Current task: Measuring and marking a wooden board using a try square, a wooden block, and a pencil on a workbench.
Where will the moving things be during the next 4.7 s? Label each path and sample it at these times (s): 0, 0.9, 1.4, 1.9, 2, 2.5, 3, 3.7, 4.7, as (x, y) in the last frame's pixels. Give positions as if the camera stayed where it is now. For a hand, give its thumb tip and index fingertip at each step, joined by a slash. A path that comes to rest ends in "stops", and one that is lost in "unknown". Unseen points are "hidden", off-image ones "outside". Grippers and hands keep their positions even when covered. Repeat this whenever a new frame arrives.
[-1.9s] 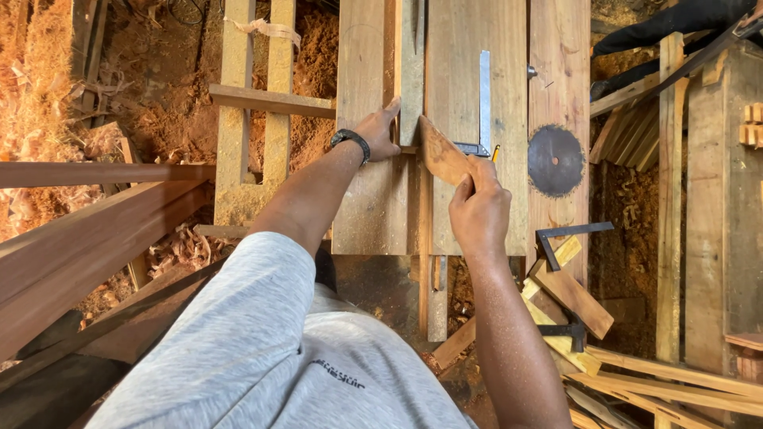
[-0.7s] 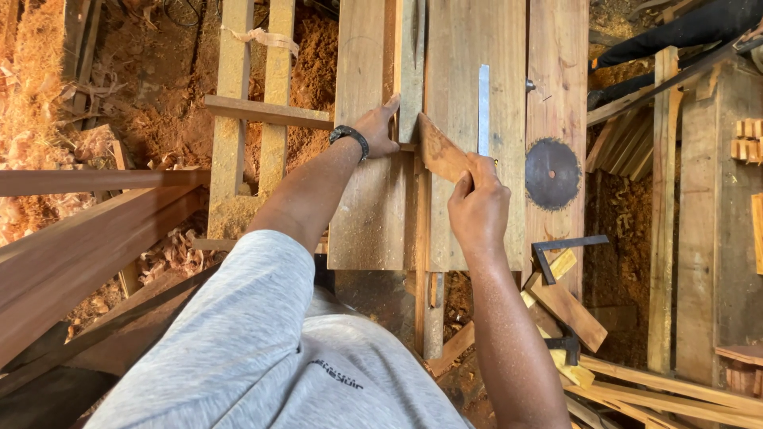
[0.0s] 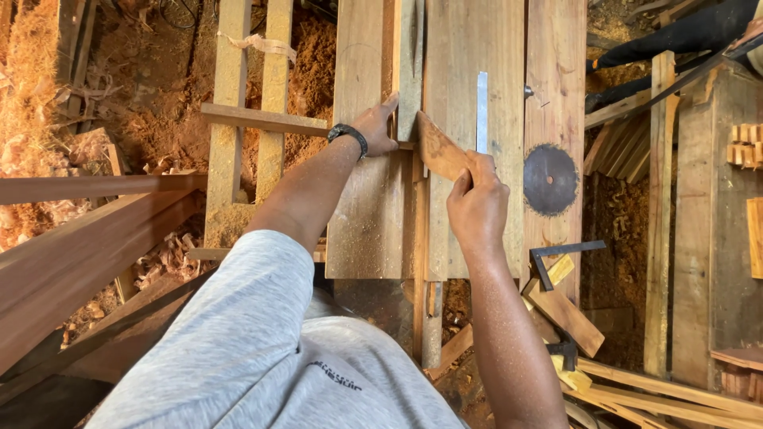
wooden push stick: (447, 154) (448, 135) (448, 124) (449, 111) (449, 108) (449, 96) (450, 83) (452, 61) outside
long wooden board: (416, 64) (418, 53) (417, 47) (419, 37) (419, 35) (418, 27) (420, 20) (421, 2) outside
thin pale wooden offcut strip: (404, 68) (405, 55) (405, 46) (407, 33) (407, 30) (408, 21) (410, 4) outside outside
left hand: (393, 150)/(392, 99) (395, 136)/(394, 84) (395, 127)/(393, 76) (396, 116)/(395, 61) (396, 114)/(395, 58) (396, 108)/(396, 50) (395, 98)/(402, 53) (398, 84)/(403, 39) (387, 79)/(395, 24)
right hand: (465, 175)/(464, 156) (466, 156)/(466, 137) (468, 145)/(467, 127) (466, 129)/(470, 112) (466, 126)/(470, 109) (466, 116)/(470, 98) (466, 107)/(470, 90) (468, 87)/(472, 70) outside

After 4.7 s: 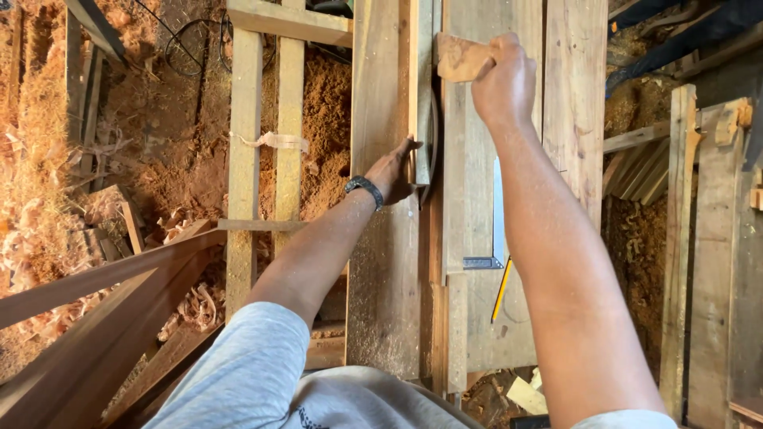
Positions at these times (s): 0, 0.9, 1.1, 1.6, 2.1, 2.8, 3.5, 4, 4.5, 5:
wooden push stick: (470, 60) (457, 33) (470, 29) (579, 185) (519, 265) (513, 257) stops
long wooden board: (436, 42) outside outside hidden hidden outside outside outside outside outside
thin pale wooden offcut strip: (421, 89) (406, 40) stops
left hand: (405, 191)/(413, 134) outside/(396, 3) outside unknown
right hand: (491, 61)/(490, 47) (486, 19)/(486, 5) (501, 15)/(501, 1) (588, 218)/(590, 227) (508, 314)/(523, 304) (426, 382)/(430, 307) outside/(323, 425) (361, 424)/(359, 407) outside outside

